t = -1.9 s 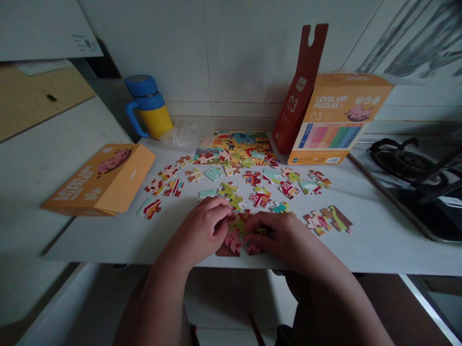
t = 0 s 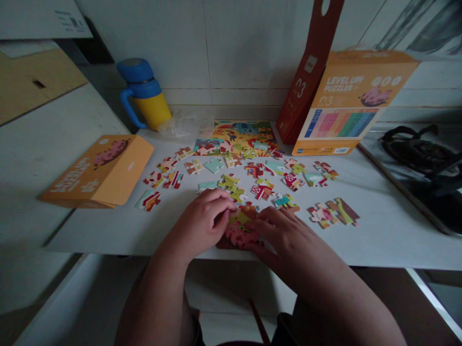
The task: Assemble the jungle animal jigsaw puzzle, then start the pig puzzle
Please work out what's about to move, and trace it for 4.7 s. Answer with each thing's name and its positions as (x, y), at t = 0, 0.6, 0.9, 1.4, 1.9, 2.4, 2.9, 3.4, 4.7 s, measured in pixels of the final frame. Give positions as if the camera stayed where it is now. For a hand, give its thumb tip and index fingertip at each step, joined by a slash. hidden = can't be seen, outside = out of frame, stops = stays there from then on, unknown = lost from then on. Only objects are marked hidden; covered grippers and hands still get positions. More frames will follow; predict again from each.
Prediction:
lime green puzzle piece: (236, 192) (236, 192) (236, 192) (236, 192) (236, 192) (236, 192) (236, 192) (246, 183) (254, 186)
left hand: (226, 211)/(237, 212) (227, 210)/(238, 213) (226, 211)/(238, 212) (215, 204)/(229, 204) (227, 206)/(236, 197) (236, 210)/(236, 190) (232, 207)/(229, 188) (239, 219)/(242, 198) (234, 209)/(235, 196)
right hand: (257, 244)/(246, 229) (252, 247)/(243, 227) (249, 245)/(242, 230) (274, 213)/(273, 221) (254, 210)/(253, 207) (252, 214)/(245, 197) (253, 206)/(252, 196) (255, 206)/(254, 191) (250, 209)/(251, 202)

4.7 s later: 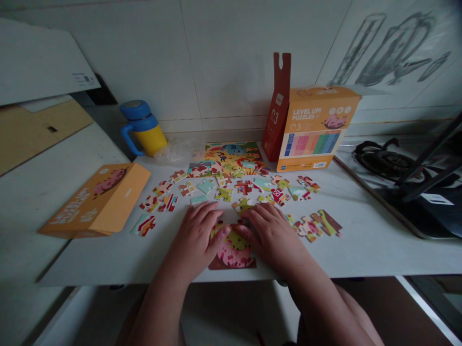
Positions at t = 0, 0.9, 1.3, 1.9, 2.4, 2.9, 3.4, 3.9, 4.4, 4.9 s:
left hand: (225, 228)/(225, 216) (205, 215)/(211, 217) (224, 234)/(215, 252) (225, 232)/(215, 249) stops
right hand: (239, 227)/(241, 220) (242, 248)/(256, 258) (242, 245)/(255, 256) (243, 245)/(256, 256) (243, 244)/(254, 255) (243, 243)/(253, 254) stops

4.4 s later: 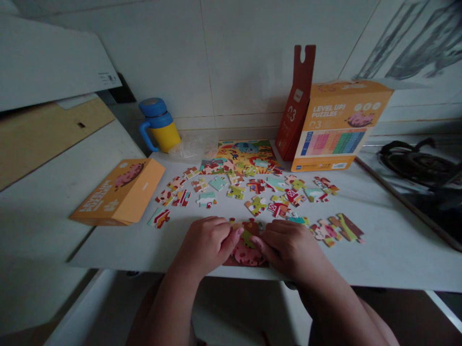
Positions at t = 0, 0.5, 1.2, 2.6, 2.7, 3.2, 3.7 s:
left hand: (239, 231)/(228, 244) (239, 230)/(228, 243) (240, 230)/(228, 244) (229, 225)/(223, 242) (212, 221)/(215, 239) (229, 244)/(222, 251) (233, 240)/(223, 251)
right hand: (255, 239)/(264, 250) (255, 238)/(264, 250) (255, 238)/(264, 249) (261, 221)/(274, 237) stops

